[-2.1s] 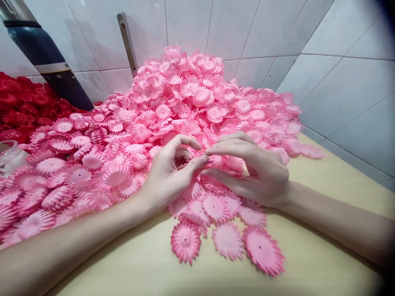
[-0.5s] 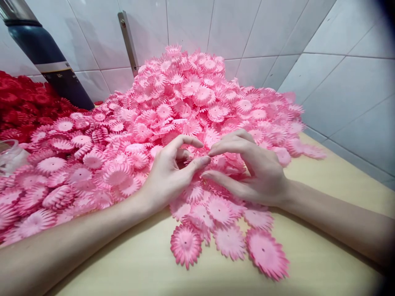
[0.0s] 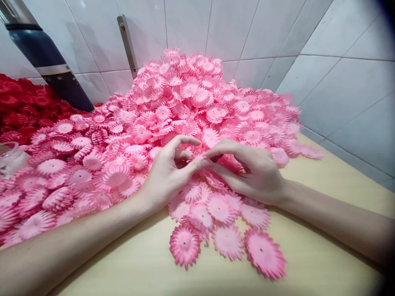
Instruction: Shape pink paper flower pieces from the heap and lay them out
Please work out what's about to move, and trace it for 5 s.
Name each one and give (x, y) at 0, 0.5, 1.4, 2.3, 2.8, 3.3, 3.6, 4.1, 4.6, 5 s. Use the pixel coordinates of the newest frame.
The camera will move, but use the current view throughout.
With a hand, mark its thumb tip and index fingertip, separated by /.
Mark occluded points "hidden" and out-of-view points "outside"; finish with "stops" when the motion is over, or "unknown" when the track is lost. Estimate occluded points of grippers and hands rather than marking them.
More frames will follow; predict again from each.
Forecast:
dark-edged pink paper flower: (265, 254) (265, 254) (265, 254) (265, 254) (265, 254) (237, 201) (223, 173) (201, 152) (195, 149) (202, 152)
light pink paper flower: (202, 156) (200, 157) (185, 146) hidden hidden hidden hidden hidden hidden hidden
left hand: (212, 162)/(203, 148) (213, 163)/(203, 154) (198, 148)/(192, 139) (191, 149)/(194, 134) (184, 147)/(189, 136) (184, 146)/(187, 137) (189, 143)/(190, 135) (217, 169)/(208, 132) (212, 160)/(207, 140) (214, 171)/(208, 139)
right hand: (212, 166)/(203, 160) (205, 175)/(205, 158) (222, 140)/(229, 134) (219, 156)/(223, 153) (199, 190)/(191, 183) unknown

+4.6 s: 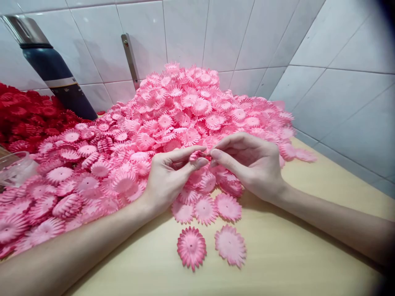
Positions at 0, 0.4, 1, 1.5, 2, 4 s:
left hand: (213, 165)/(209, 147) (216, 176)/(209, 146) (216, 176)/(212, 148) (218, 177)/(210, 140) (203, 154)/(195, 136) (186, 142)/(190, 152)
right hand: (212, 156)/(216, 151) (211, 161)/(212, 154) (211, 161)/(209, 154) (210, 166)/(214, 159) (211, 160)/(212, 158) unknown

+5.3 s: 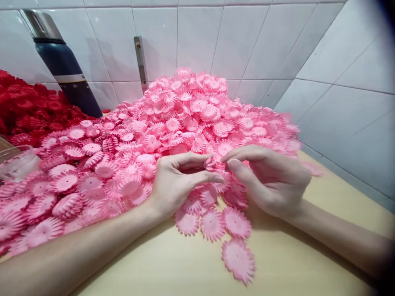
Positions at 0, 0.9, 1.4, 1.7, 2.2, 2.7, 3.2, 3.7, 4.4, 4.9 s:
dark-edged pink paper flower: (215, 165) (217, 168) (220, 162) (210, 158) (216, 162) (218, 164) (217, 161) (222, 166) (216, 162) (219, 164)
left hand: (224, 183)/(218, 160) (223, 163)/(215, 152) (229, 182)/(221, 156) (227, 169)/(217, 155) (226, 178)/(218, 162) (221, 169)/(226, 167) (221, 170)/(229, 173) (225, 170)/(235, 169) (217, 166)/(215, 165) (223, 169)/(222, 170)
right hand: (231, 168)/(228, 167) (227, 176)/(224, 168) (235, 172)/(232, 172) (241, 161)/(239, 159) (227, 181)/(227, 169) (232, 171)/(230, 166) (226, 171)/(230, 165) (233, 168)/(235, 167) (226, 173)/(228, 165) (226, 173)/(229, 163)

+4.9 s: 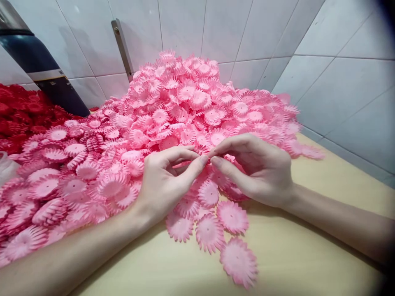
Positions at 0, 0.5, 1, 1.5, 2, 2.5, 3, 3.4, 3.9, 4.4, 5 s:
left hand: (209, 161)/(209, 162) (208, 163)/(209, 160) (209, 165)/(208, 157) (208, 164)/(210, 155) (205, 167)/(213, 155) (206, 167)/(212, 161) (208, 168)/(212, 164) (205, 168)/(214, 164) (202, 165)/(208, 161) (205, 166)/(213, 164) (205, 165)/(215, 166)
right hand: (215, 164)/(215, 154) (214, 164)/(217, 155) (214, 166)/(217, 155) (213, 169)/(214, 158) (216, 167)/(214, 160) (218, 166)/(219, 159) (216, 169)/(217, 165) (215, 171)/(216, 167) (217, 171)/(215, 164) stops

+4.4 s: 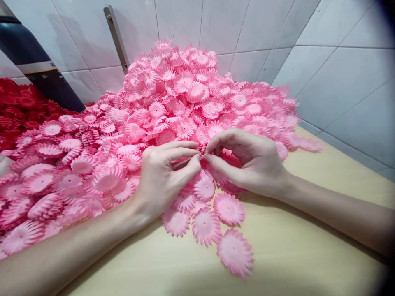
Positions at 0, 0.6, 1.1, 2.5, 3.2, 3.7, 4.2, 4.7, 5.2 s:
dark-edged pink paper flower: (202, 153) (202, 153) (201, 152) (195, 150) (198, 150) (200, 153) (210, 147) (203, 149) (204, 152)
left hand: (201, 159)/(209, 157) (201, 158)/(211, 159) (196, 155)/(204, 156) (193, 153)/(195, 147) (207, 161)/(206, 145) (188, 161)/(208, 152) (214, 162)/(211, 146) (213, 163)/(207, 144) (214, 164)/(206, 149)
right hand: (209, 162)/(208, 154) (208, 163)/(209, 156) (213, 156)/(209, 155) (218, 149)/(200, 154) (211, 156)/(212, 149) (210, 158)/(207, 156) (214, 156)/(212, 147) (210, 157)/(204, 152) (212, 157)/(210, 153)

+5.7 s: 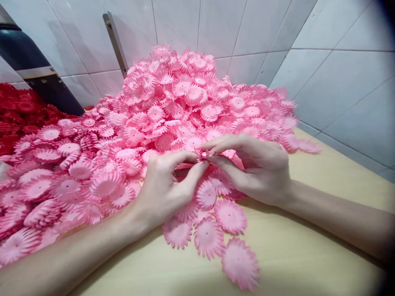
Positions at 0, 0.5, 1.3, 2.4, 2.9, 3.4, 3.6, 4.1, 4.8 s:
bunch of dark pink paper flowers: hidden hidden hidden hidden (43, 140) (62, 80) (78, 66) (166, 86) (220, 238)
light pink paper flower: (177, 232) (177, 232) (177, 232) (177, 232) (177, 232) (177, 232) (177, 232) (220, 199) hidden
left hand: (207, 165)/(212, 170) (203, 169)/(197, 181) (211, 163)/(185, 196) unknown
right hand: (214, 160)/(210, 157) (207, 160)/(208, 158) (216, 156)/(213, 146) (32, 163)/(38, 136) (55, 148)/(38, 140) (53, 81)/(44, 72) (68, 69)/(55, 56) (162, 84)/(153, 71) (209, 259)/(188, 223)

